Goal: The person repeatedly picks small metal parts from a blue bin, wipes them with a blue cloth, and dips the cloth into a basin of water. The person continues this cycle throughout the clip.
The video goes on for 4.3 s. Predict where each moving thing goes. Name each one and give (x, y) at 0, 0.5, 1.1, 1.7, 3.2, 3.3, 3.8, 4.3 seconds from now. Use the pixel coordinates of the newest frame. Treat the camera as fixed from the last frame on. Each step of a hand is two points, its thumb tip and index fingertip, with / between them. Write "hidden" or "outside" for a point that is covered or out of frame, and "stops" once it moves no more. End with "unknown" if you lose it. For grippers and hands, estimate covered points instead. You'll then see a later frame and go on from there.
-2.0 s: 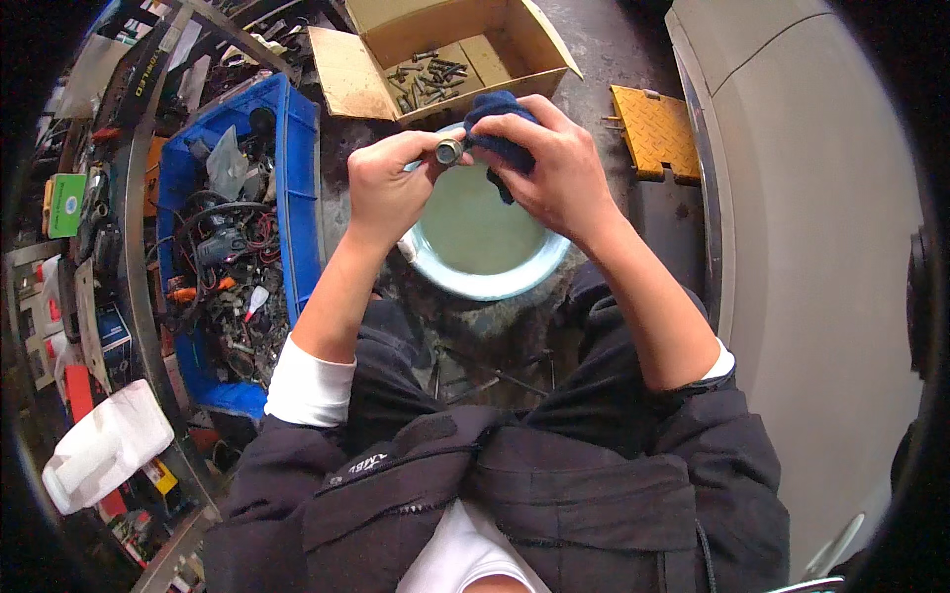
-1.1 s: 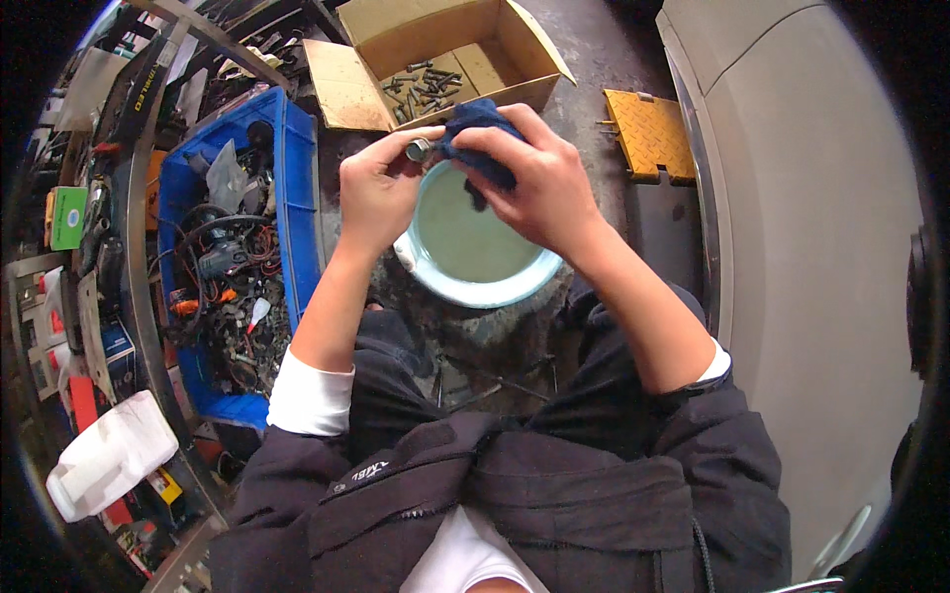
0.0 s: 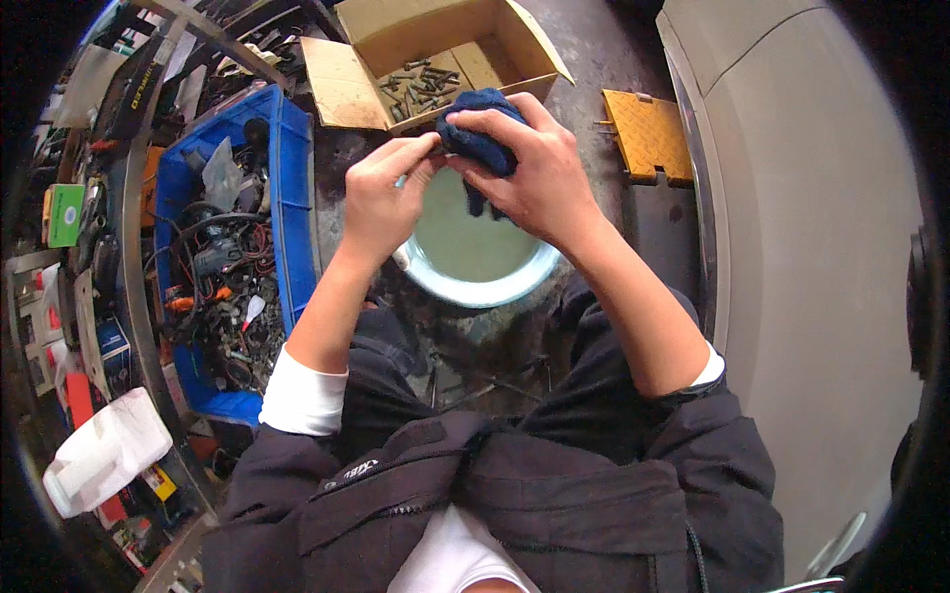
dark blue cloth: (479, 132) (492, 131) (491, 134) (501, 124) (485, 147) (490, 146) (479, 151) (485, 160)
metal bolt: (432, 136) (451, 137) (454, 142) (454, 142) (454, 152) (457, 148) (454, 160) (465, 138)
left hand: (434, 158)/(436, 134) (438, 154)/(438, 129) (441, 157)/(440, 136) (440, 156)/(443, 134) (435, 163)/(445, 141) (439, 164)/(450, 145) (449, 156)/(441, 140) (458, 153)/(452, 122)
right hand: (454, 163)/(458, 117) (473, 150)/(470, 120) (477, 154)/(470, 131) (483, 144)/(476, 123) (453, 172)/(466, 127) (459, 166)/(469, 129) (461, 184)/(460, 161) (453, 162)/(463, 136)

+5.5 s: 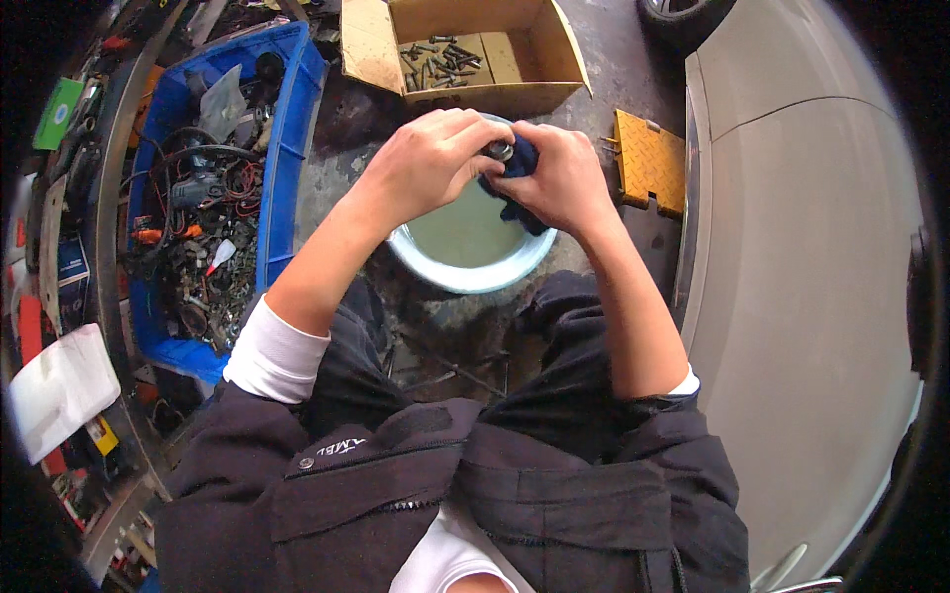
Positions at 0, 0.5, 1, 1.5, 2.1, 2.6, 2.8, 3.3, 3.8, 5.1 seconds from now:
dark blue cloth: (518, 166) (512, 134) (539, 142) (518, 143) (475, 175) (467, 207) (485, 218) (471, 214) (484, 148) (482, 160)
metal bolt: (500, 151) (477, 119) (437, 81) hidden hidden hidden hidden hidden hidden hidden
left hand: (495, 169)/(501, 137) (486, 119)/(462, 115) (428, 65)/(418, 78) (500, 168)/(511, 91) (459, 193)/(468, 156) (436, 214)/(447, 183) (454, 230)/(472, 192) (454, 227)/(457, 212) (461, 156)/(475, 131) (467, 168)/(472, 146)
right hand: (498, 179)/(504, 140) (502, 156)/(513, 126) (522, 153)/(541, 117) (512, 171)/(519, 93) (491, 202)/(491, 173) (465, 232)/(471, 187) (464, 248)/(470, 201) (472, 224)/(474, 212) (487, 166)/(497, 142) (483, 171)/(489, 156)

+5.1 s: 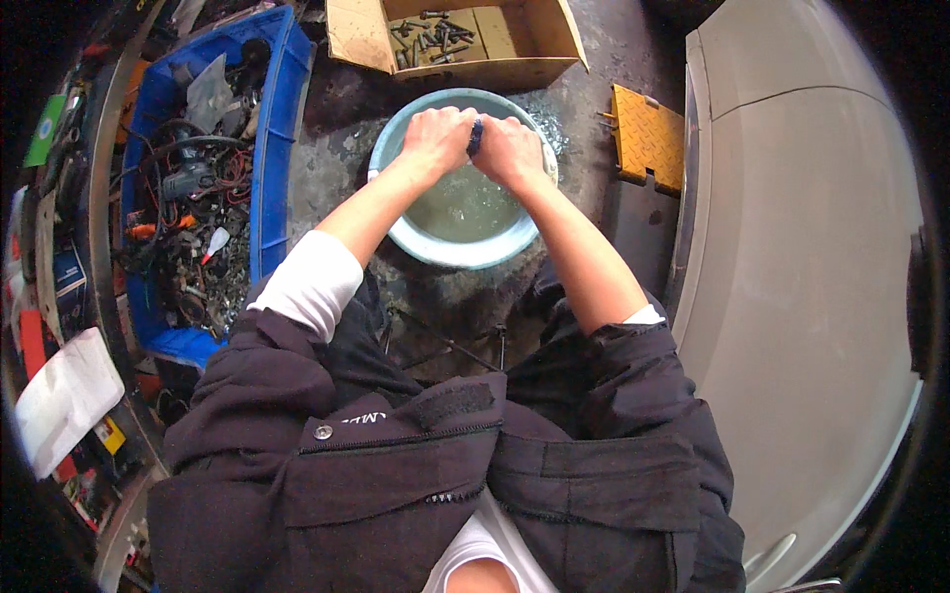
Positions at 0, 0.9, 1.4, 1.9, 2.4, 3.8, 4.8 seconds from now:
dark blue cloth: (475, 138) (512, 91) (506, 95) (500, 98) (490, 79) (495, 137) (513, 166)
left hand: (459, 146)/(465, 124) (481, 112)/(498, 42) (459, 80)/(486, 42) (474, 115)/(486, 74) (481, 93)/(489, 37) (468, 169)/(468, 146) (488, 144)/(497, 130)
right hand: (475, 149)/(482, 133) (538, 97)/(541, 76) (550, 72)/(558, 64) (523, 128)/(529, 82) (470, 135)/(480, 93) (506, 161)/(498, 96) (502, 174)/(502, 166)

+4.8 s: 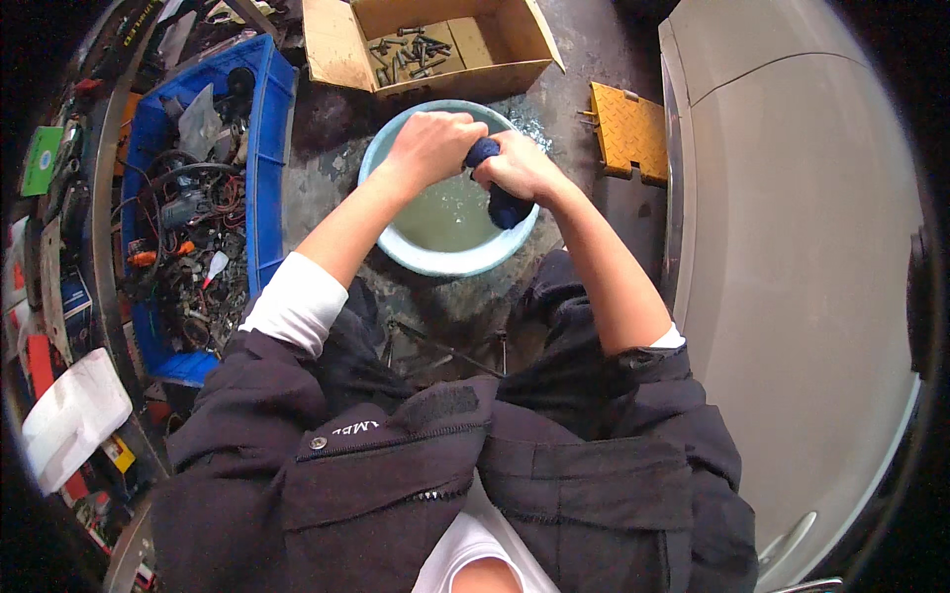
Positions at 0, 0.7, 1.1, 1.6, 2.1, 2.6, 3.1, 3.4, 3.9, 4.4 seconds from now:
dark blue cloth: (493, 170) (486, 125) (460, 184) (464, 193) (467, 185) (460, 160) (446, 179) (473, 168) (480, 188) (479, 182)
left hand: (467, 152)/(474, 137) (481, 182)/(489, 78) (451, 213)/(449, 181) (469, 233)/(479, 177) (466, 193)/(463, 167) (451, 171)/(450, 145) (462, 186)/(485, 152) (481, 206)/(484, 136) (474, 188)/(475, 168) (474, 190)/(474, 167)
right hand: (482, 179)/(482, 171) (461, 140)/(505, 93) (477, 180)/(437, 136) (465, 182)/(458, 165) (476, 185)/(479, 170) (466, 169)/(468, 147) (464, 166)/(456, 153) (482, 160)/(478, 147) (485, 185)/(491, 172) (486, 191)/(491, 170)

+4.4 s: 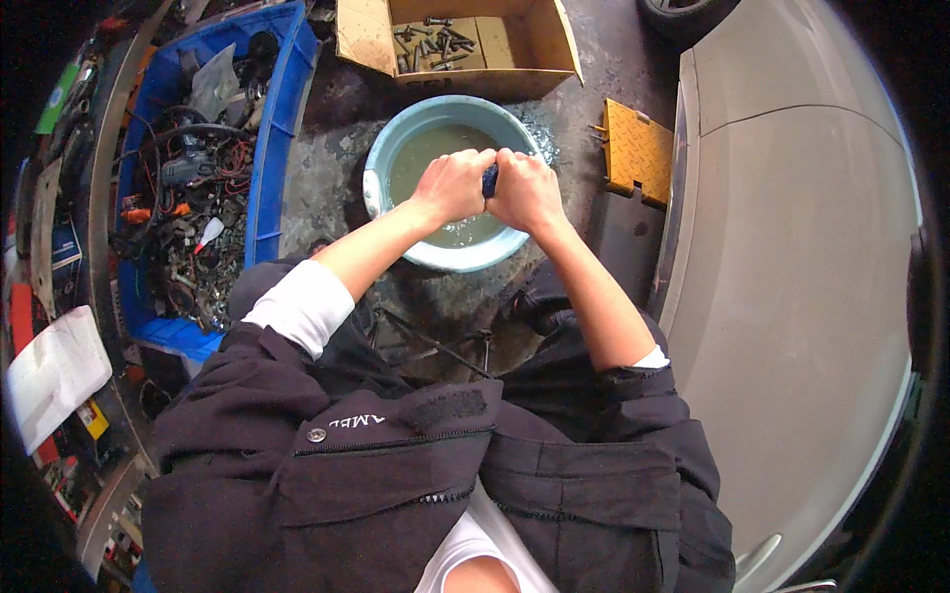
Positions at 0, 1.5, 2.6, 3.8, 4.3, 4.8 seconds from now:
dark blue cloth: (490, 181) (528, 131) (523, 135) (487, 143) (514, 115) (509, 126)
left hand: (484, 187)/(487, 165) (510, 191)/(510, 86) (510, 173)/(498, 158) (505, 149)/(484, 120) (506, 116)/(482, 87) (505, 143)/(507, 126)
right hand: (495, 191)/(503, 171) (500, 131)/(557, 110) (491, 136)/(539, 115) (482, 172)/(471, 108) (500, 138)/(533, 114) (500, 153)/(513, 124)

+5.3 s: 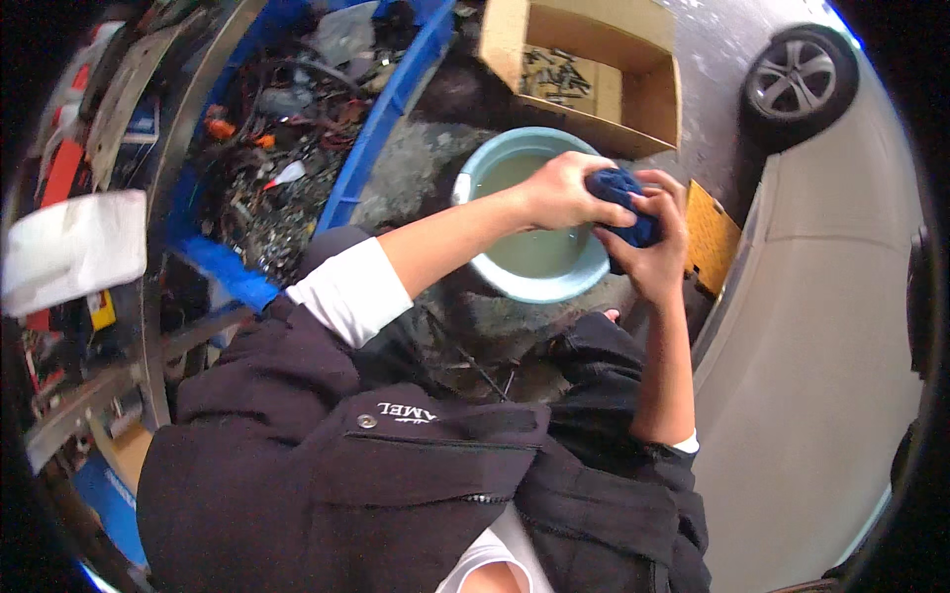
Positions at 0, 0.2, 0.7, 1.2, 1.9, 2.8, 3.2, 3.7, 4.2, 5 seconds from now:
dark blue cloth: (625, 203) (616, 204) (579, 196) (552, 201) (536, 207) (619, 168) (669, 198) (622, 199) (624, 205) (669, 195)
large metal bolt: hidden hidden hidden hidden hidden (556, 138) (623, 197) (605, 154) (610, 165) (614, 199)
left hand: (625, 226)/(619, 199) (623, 224)/(616, 192) (571, 218)/(563, 173) (252, 216)/(237, 200) (261, 209)/(243, 197) (553, 153)/(549, 120) (620, 217)/(641, 178) (587, 208)/(622, 134) (584, 216)/(621, 144) (598, 233)/(633, 157)
right hand: (599, 230)/(629, 204) (593, 225)/(629, 156) (549, 224)/(555, 169) (537, 220)/(537, 173) (527, 227)/(523, 180) (584, 169)/(650, 142) (644, 195)/(688, 177) (608, 213)/(627, 172) (617, 217)/(634, 180) (648, 194)/(676, 163)

